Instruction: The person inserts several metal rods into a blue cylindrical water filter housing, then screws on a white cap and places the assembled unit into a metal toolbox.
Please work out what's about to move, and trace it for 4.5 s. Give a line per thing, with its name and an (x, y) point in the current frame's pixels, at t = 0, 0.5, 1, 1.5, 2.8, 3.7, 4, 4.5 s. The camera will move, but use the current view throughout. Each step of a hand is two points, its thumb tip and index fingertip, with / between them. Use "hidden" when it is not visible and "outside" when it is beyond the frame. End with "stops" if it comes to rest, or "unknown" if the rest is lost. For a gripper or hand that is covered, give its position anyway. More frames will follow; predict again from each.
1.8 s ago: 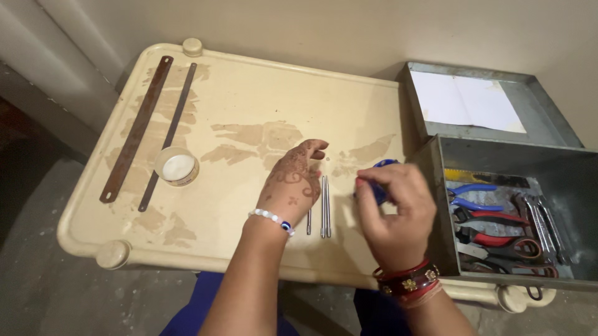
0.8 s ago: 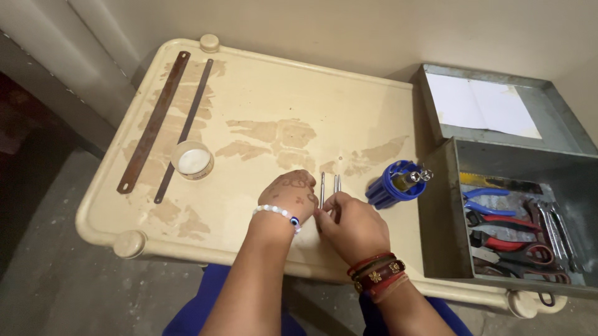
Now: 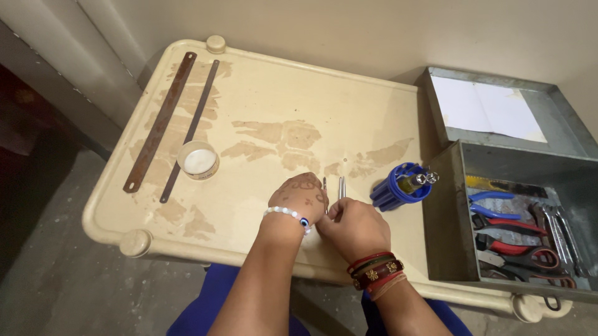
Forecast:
dark steel screwdriver bit: (325, 199) (325, 192) (337, 182) (378, 171) (463, 154) (459, 159) (472, 156) (461, 151)
left hand: (322, 192)/(312, 189) (322, 190)/(315, 194) (331, 180)/(323, 190) (367, 167)/(359, 166) (399, 209)/(392, 161) (413, 215)/(385, 158) (411, 220)/(396, 158) (408, 219)/(397, 161)
right hand: (320, 217)/(334, 223) (320, 215)/(334, 224) (332, 202)/(339, 201) (355, 181)/(358, 187) (431, 164)/(434, 166) (422, 170)/(427, 173) (434, 166)/(437, 169) (421, 165)/(423, 159)

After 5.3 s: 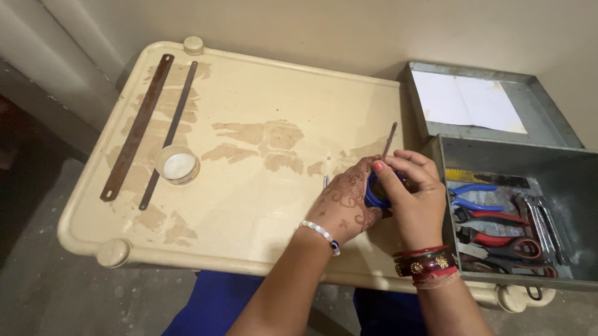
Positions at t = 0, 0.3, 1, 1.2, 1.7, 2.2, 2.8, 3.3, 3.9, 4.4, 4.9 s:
left hand: (385, 207)/(385, 163) (391, 210)/(388, 160) (392, 212)/(387, 159) (393, 211)/(387, 162) (393, 212)/(386, 166) (390, 206)/(385, 160) (383, 206)/(382, 162) (383, 207)/(380, 163) (382, 207)/(380, 167) (343, 196)/(341, 153) (315, 192)/(322, 167)

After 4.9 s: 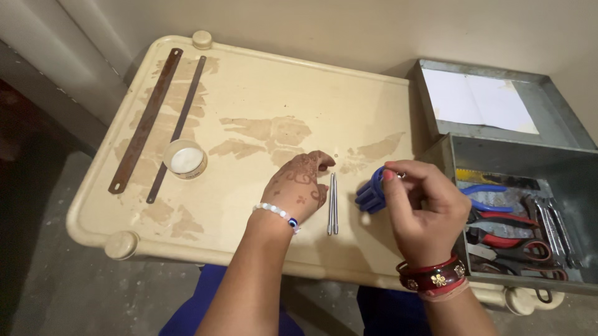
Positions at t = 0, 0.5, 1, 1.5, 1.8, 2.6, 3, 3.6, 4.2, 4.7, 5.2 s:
silver flat-tip screwdriver bit: (330, 204) (330, 204) (330, 204) (328, 198) (327, 195) (325, 180) (348, 158) (400, 165) (430, 169) (445, 168) (443, 168)
blue cylindrical bit holder: (375, 191) (375, 191) (375, 191) (375, 191) (375, 191) (375, 191) (375, 191) (375, 191) (375, 191) (395, 185) (399, 182)
left hand: (322, 190)/(329, 164) (319, 203)/(319, 191) (326, 204)/(322, 195) (336, 211)/(320, 196) (336, 211)/(324, 197) (323, 174)/(318, 180) (346, 156)/(344, 156) (393, 177)/(390, 170) (408, 202)/(394, 163) (416, 219)/(383, 153) (406, 209)/(391, 150)
right hand: (391, 171)/(392, 166) (336, 212)/(336, 208) (331, 218)/(340, 214) (325, 217)/(338, 220) (325, 220)/(340, 224) (330, 212)/(331, 206) (363, 182)/(367, 176) (402, 162)/(407, 144) (451, 151)/(446, 152) (467, 155)/(462, 155) (451, 158)/(449, 157)

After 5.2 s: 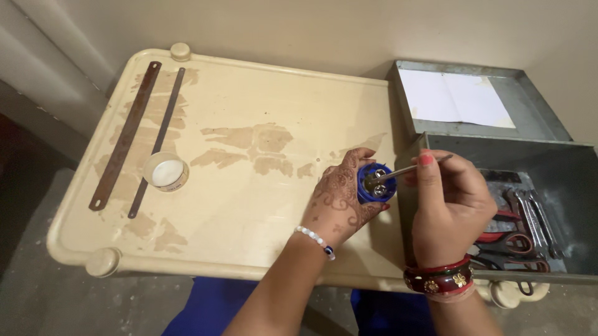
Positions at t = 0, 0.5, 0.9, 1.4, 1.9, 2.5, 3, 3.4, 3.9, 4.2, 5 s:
silver flat-tip screwdriver bit: (411, 169) (395, 167) (390, 165) (391, 165) (387, 162) hidden hidden hidden hidden hidden hidden
blue cylindrical bit holder: (375, 184) (378, 183) (374, 182) (374, 182) (370, 183) (367, 184) (366, 184) (365, 184) (356, 186) stops
left hand: (388, 209)/(371, 152) (397, 209)/(364, 152) (385, 207)/(364, 150) (388, 204)/(367, 158) (380, 200)/(369, 164) (379, 199)/(370, 160) (379, 201)/(367, 159) (378, 201)/(366, 156) (345, 195)/(339, 153) (312, 194)/(311, 166) (313, 206)/(307, 198)
right hand: (426, 158)/(424, 157) (402, 161)/(404, 153) (397, 157)/(399, 150) (393, 157)/(398, 148) (382, 163)/(385, 155) (376, 165)/(378, 158) (376, 166)/(374, 158) (377, 163)/(377, 156) (373, 168)/(371, 158) (320, 195)/(315, 187) (319, 214)/(329, 199)

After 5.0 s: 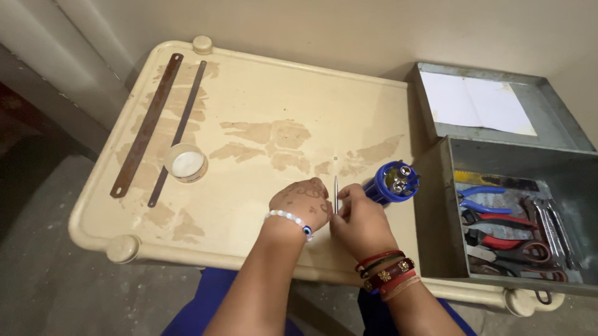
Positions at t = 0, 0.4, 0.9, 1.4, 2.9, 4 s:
silver pointed screwdriver bit: (335, 201) (331, 196) (344, 166) (377, 148) (428, 166) hidden
left hand: (326, 204)/(320, 196) (328, 202)/(318, 193) (342, 167)/(336, 175) (371, 156)/(366, 154) (402, 217)/(388, 149) (391, 202)/(390, 156)
right hand: (333, 213)/(342, 198) (325, 219)/(335, 205) (339, 195)/(350, 169) (385, 173)/(397, 154) (437, 157)/(438, 153) (397, 166)/(402, 159)

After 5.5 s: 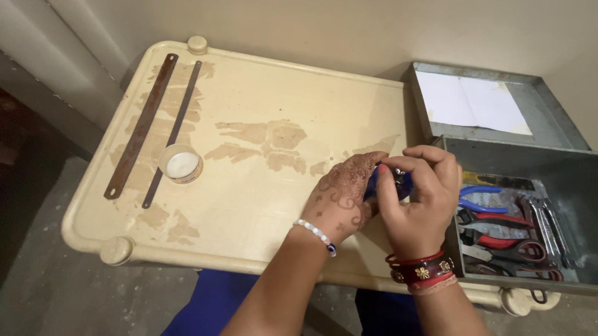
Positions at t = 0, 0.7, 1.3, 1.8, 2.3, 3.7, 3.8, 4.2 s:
blue cylindrical bit holder: (387, 184) (369, 189) stops
small round container with white inside: (180, 163) (180, 163) (180, 163) (176, 163) (206, 163) (329, 158) (332, 157) (342, 164)
left hand: (377, 197)/(380, 155) (331, 172)/(330, 149) (249, 168)/(234, 154) (224, 178)/(215, 172) (241, 173)/(229, 174) (315, 161)/(325, 148) (320, 158)/(329, 146) (333, 149)/(335, 138)
right hand: (384, 171)/(389, 163) (343, 171)/(344, 164) (277, 195)/(277, 173) (241, 221)/(236, 184) (252, 210)/(252, 178) (312, 177)/(344, 133) (318, 176)/(349, 134) (327, 180)/(358, 138)

